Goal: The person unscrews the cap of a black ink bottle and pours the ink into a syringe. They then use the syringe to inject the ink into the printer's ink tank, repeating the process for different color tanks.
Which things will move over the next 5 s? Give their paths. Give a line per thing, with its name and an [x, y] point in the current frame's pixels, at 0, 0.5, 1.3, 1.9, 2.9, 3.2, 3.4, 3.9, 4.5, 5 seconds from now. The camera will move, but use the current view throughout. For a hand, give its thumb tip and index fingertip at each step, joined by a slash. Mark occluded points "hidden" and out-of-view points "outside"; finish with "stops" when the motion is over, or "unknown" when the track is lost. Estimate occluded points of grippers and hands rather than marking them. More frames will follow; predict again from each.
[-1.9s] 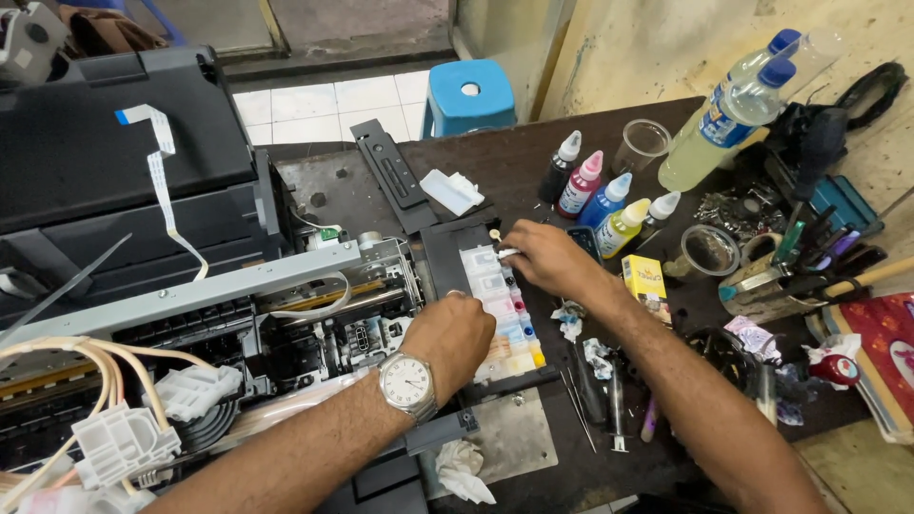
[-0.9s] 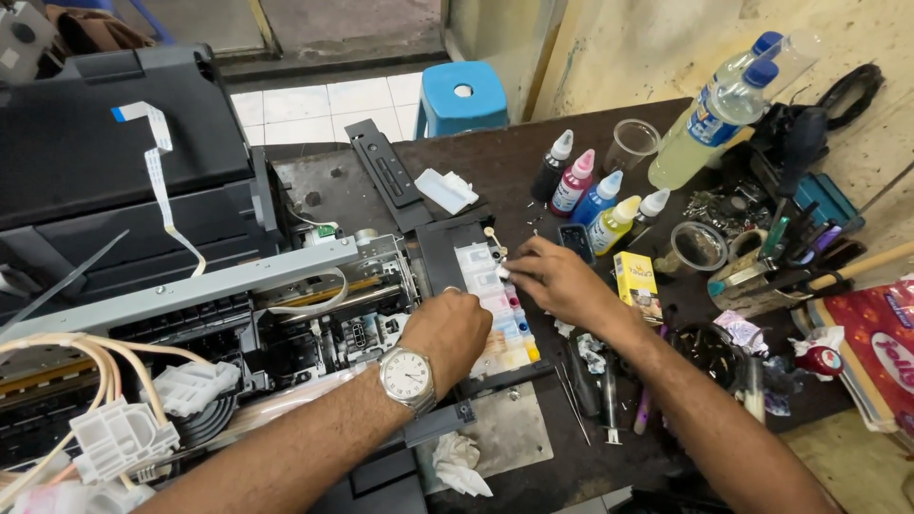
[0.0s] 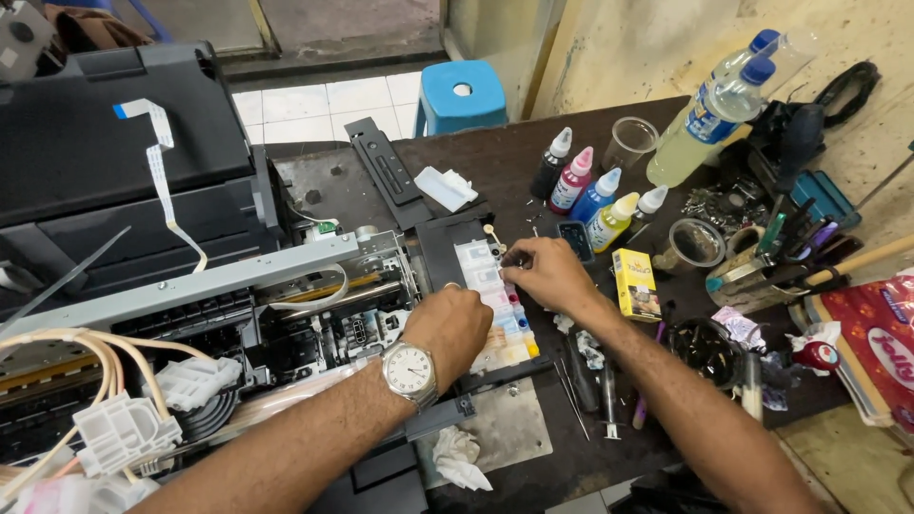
small black-stained tissue wad: [503, 273] [519, 254] [503, 268] [522, 283] [511, 282] [555, 259] [549, 266] [533, 289] stops
blue-stained tissue wad: [563, 323] [563, 323] [563, 323] [563, 323] [563, 323] [563, 323] [563, 323] [563, 323] [563, 313] [563, 299]
right hand: [505, 277]/[503, 266] [525, 264]/[524, 248] [504, 277]/[506, 274] [513, 272]/[522, 278] [511, 283]/[514, 276] [541, 264]/[546, 255] [536, 272]/[541, 263] [578, 314]/[575, 289] [577, 321]/[569, 292] [568, 296]/[564, 283]

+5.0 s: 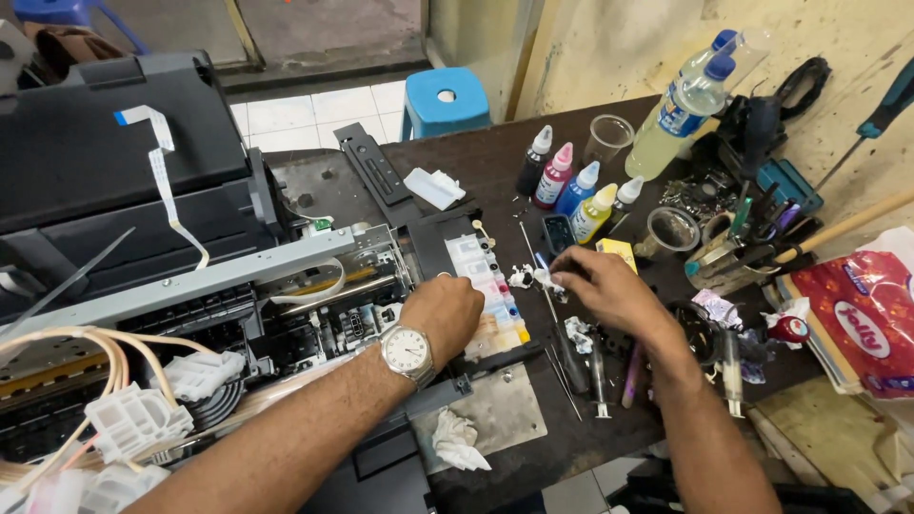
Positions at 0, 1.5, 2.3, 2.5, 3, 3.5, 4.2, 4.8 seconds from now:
blue-stained tissue wad: [548, 280] [504, 288] [504, 283] [521, 265] [540, 265] [542, 270] [554, 277] [514, 308]
right hand: [554, 281]/[550, 270] [501, 292]/[500, 280] [504, 284]/[503, 276] [522, 271]/[523, 262] [544, 277]/[549, 264] [548, 285]/[547, 260] [559, 286]/[558, 275] [528, 320]/[518, 316]

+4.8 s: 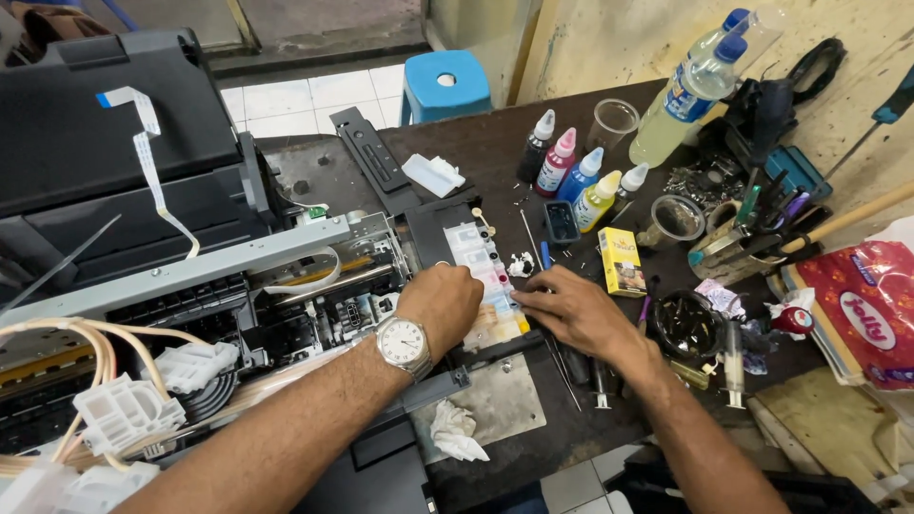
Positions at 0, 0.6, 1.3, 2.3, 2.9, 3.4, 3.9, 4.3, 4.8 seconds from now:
blue-stained tissue wad: [513, 298] [515, 304] [518, 300] [546, 318] [535, 310] [530, 314] [529, 313] [529, 313] [546, 302]
right hand: [528, 310]/[517, 307] [534, 312]/[518, 312] [534, 305]/[524, 297] [548, 334]/[536, 317] [530, 322]/[520, 312] [527, 325]/[514, 319] [523, 327]/[518, 309] [529, 322]/[526, 312] [540, 304]/[538, 294]

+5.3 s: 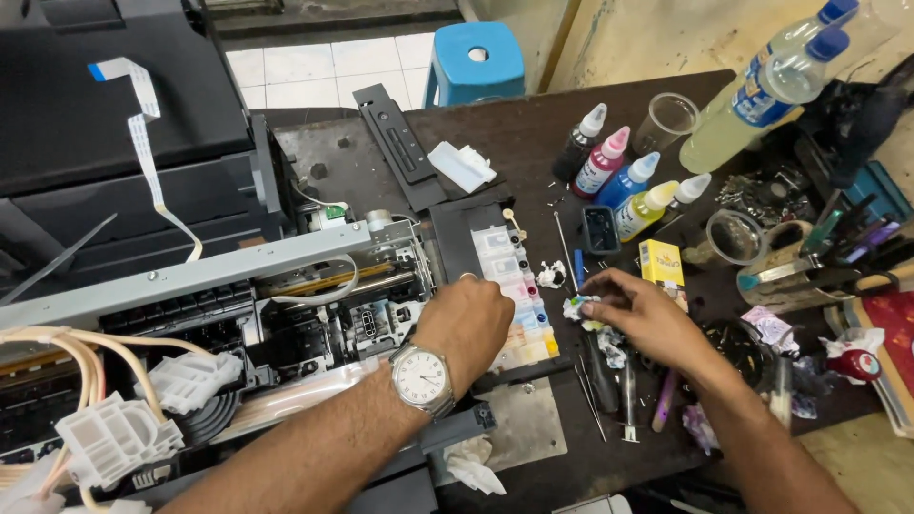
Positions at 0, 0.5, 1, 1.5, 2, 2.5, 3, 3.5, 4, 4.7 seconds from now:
blue-stained tissue wad: [578, 308] [556, 306] [556, 306] [556, 306] [556, 306] [556, 306] hidden hidden hidden hidden
large crumpled white tissue: [471, 465] [471, 465] [472, 460] [620, 298] [563, 296] [622, 280] [575, 334] [566, 330] [558, 334] [590, 316]
right hand: [582, 312]/[581, 289] [561, 418]/[553, 393] [502, 472]/[479, 449] [625, 339]/[621, 294] [558, 322]/[570, 307] [629, 319]/[628, 307] [560, 353]/[560, 340] [550, 348]/[548, 326] [555, 350]/[557, 337] [594, 324]/[581, 287]

